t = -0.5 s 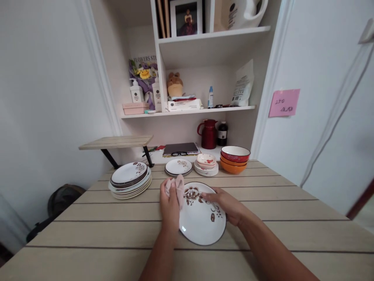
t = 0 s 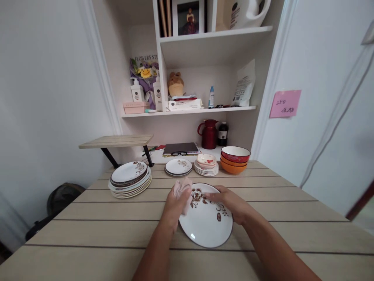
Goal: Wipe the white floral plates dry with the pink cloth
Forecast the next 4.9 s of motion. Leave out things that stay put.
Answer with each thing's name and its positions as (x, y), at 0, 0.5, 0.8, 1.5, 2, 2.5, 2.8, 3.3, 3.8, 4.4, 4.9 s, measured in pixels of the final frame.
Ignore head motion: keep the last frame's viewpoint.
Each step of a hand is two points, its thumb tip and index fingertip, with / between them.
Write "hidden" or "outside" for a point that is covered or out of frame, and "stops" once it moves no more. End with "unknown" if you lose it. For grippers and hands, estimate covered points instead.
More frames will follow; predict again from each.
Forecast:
white floral plate: (205, 215) (202, 201) (202, 191) (204, 214) (203, 207) (202, 197) (205, 190) (200, 198) (200, 200) (202, 183) (204, 196)
pink cloth: (183, 191) (178, 191) (180, 191) (184, 191) (180, 186) (177, 187) (180, 188) (173, 183) (178, 183) (182, 187) (180, 184)
left hand: (190, 189)/(187, 183) (185, 186)/(182, 183) (186, 188)/(185, 184) (193, 192)/(188, 187) (189, 186)/(184, 182) (186, 185)/(181, 179) (191, 186)/(187, 180) (184, 184)/(180, 178) (189, 188)/(185, 182) (190, 185)/(186, 178) (189, 187)/(183, 179)
right hand: (205, 196)/(202, 193) (205, 186)/(202, 185) (207, 183)/(205, 180) (206, 192)/(201, 182) (205, 185)/(204, 180) (211, 179)/(212, 175) (215, 177)/(219, 174) (209, 190)/(203, 176) (205, 188)/(201, 187) (210, 180)/(205, 177) (211, 182)/(204, 176)

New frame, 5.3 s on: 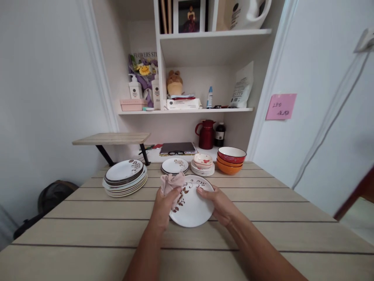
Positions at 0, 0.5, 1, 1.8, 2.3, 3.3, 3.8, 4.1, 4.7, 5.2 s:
white floral plate: (192, 201) (193, 191) (209, 181) (194, 193) (191, 198) (192, 196) (194, 195) (196, 205) (192, 210) (198, 203)
pink cloth: (172, 184) (171, 188) (162, 183) (195, 193) (194, 182) (198, 186) (202, 196) (189, 189) (194, 192) (200, 204)
left hand: (182, 188)/(179, 181) (181, 186)/(178, 182) (171, 185)/(163, 180) (189, 200)/(193, 184) (189, 187)/(196, 183) (192, 193)/(201, 182) (195, 203)/(207, 196) (187, 198)/(195, 189) (195, 201)/(203, 191) (196, 209)/(205, 201)
right hand: (198, 190)/(192, 186) (202, 182)/(195, 182) (216, 179)/(214, 178) (205, 184)/(197, 183) (200, 183)/(192, 185) (204, 181)/(193, 183) (208, 186)/(197, 188) (209, 192)/(199, 193) (208, 195)/(195, 193) (211, 191)/(198, 192)

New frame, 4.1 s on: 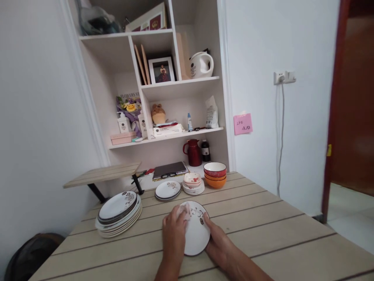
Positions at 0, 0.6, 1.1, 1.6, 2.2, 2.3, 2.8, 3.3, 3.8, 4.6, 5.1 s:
white floral plate: (191, 228) (187, 233) (193, 225) (187, 238) (193, 228) (189, 233) (189, 231) (194, 221) (191, 230) (191, 230) (194, 226)
pink cloth: (183, 212) (187, 215) (194, 226) (181, 221) (201, 232) (198, 230) (199, 225) (194, 231) (202, 236) (200, 232) (187, 225)
left hand: (182, 222)/(188, 212) (190, 223)/(195, 212) (192, 232)/(199, 221) (178, 225)/(185, 214) (191, 232)/(198, 219) (190, 231)/(197, 217) (198, 236)/(206, 232) (191, 238)/(196, 242) (195, 238)/(204, 231) (193, 235)/(196, 223) (183, 230)/(182, 221)
right hand: (201, 212)/(193, 214) (199, 214)/(189, 215) (202, 210)/(192, 214) (197, 212)/(185, 217) (204, 207)/(191, 213) (200, 210)/(188, 216) (201, 209)/(186, 216) (206, 205)/(193, 209) (202, 209)/(189, 217) (203, 207)/(189, 214) (205, 207)/(192, 211)

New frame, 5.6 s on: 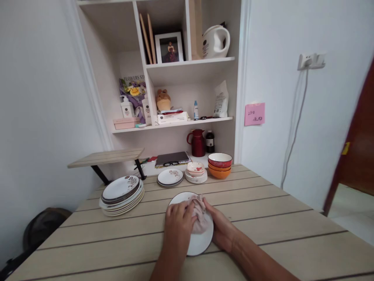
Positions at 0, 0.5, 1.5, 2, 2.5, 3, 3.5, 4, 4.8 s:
white floral plate: (191, 224) (195, 212) (198, 210) (191, 221) (191, 222) (194, 215) (197, 209) stops
pink cloth: (198, 215) (189, 210) (198, 216) (182, 205) (200, 218) (187, 210) (195, 216) (200, 223) (191, 213)
left hand: (192, 215)/(194, 204) (183, 213)/(185, 205) (192, 218)/(194, 212) (176, 207)/(176, 200) (192, 216)/(196, 205) (182, 211)/(181, 206) (193, 227)/(193, 208) (191, 228)/(201, 211) (185, 215)/(192, 207)
right hand: (201, 199)/(188, 204) (208, 196)/(193, 199) (210, 194)/(196, 197) (202, 199)/(189, 204) (203, 197)/(190, 202) (206, 195)/(192, 199) (210, 192)/(194, 195) (208, 193)/(193, 199) (210, 193)/(195, 195)

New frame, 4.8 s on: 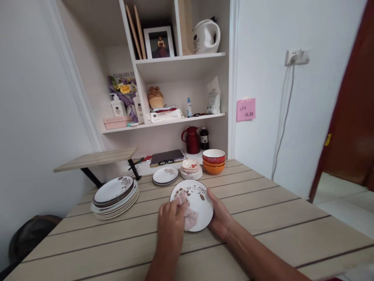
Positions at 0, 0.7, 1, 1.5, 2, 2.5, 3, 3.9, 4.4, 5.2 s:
white floral plate: (192, 206) (189, 212) (190, 210) (186, 220) (185, 220) (196, 202) (187, 222) (185, 226) (190, 210) (188, 216)
pink cloth: (186, 211) (177, 210) (201, 222) (177, 206) (200, 223) (183, 220) (191, 215) (184, 208) (200, 222) (188, 213)
left hand: (180, 213)/(187, 204) (171, 210)/(176, 199) (193, 219)/(202, 210) (170, 209)/(174, 197) (187, 223)/(199, 207) (174, 218)/(184, 212) (181, 215)/(190, 207) (174, 215)/(182, 200) (185, 226)/(196, 211) (178, 219)/(185, 205)
right hand: (204, 189)/(190, 193) (200, 192)/(188, 196) (202, 191)/(188, 198) (197, 195)/(183, 201) (197, 195)/(183, 204) (209, 187)/(196, 188) (197, 196)/(183, 204) (194, 198)/(182, 204) (203, 192)/(188, 199) (199, 196)/(186, 200)

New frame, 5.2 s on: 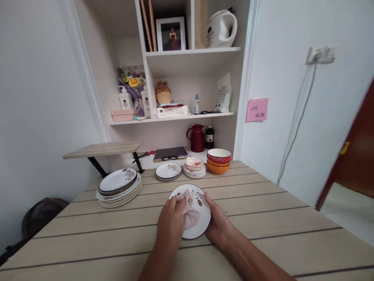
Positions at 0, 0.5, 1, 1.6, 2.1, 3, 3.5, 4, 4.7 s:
white floral plate: (189, 212) (186, 217) (186, 217) (190, 214) (191, 211) (191, 217) (196, 210) (197, 206) (190, 221)
pink cloth: (189, 209) (176, 204) (194, 210) (181, 208) (188, 208) (198, 206) (187, 199) (197, 202) (198, 210)
left hand: (179, 214)/(187, 201) (172, 206)/(174, 198) (181, 211)/(188, 200) (175, 209)/(177, 201) (187, 213)/(185, 198) (194, 221)/(194, 200) (176, 209)/(178, 201) (188, 213)/(185, 189) (192, 213)/(197, 203)
right hand: (202, 193)/(188, 196) (197, 195)/(187, 200) (196, 197)/(187, 200) (198, 196)/(191, 200) (201, 195)/(192, 198) (201, 194)/(190, 200) (207, 194)/(199, 197) (208, 193)/(198, 196) (198, 197)/(188, 203)

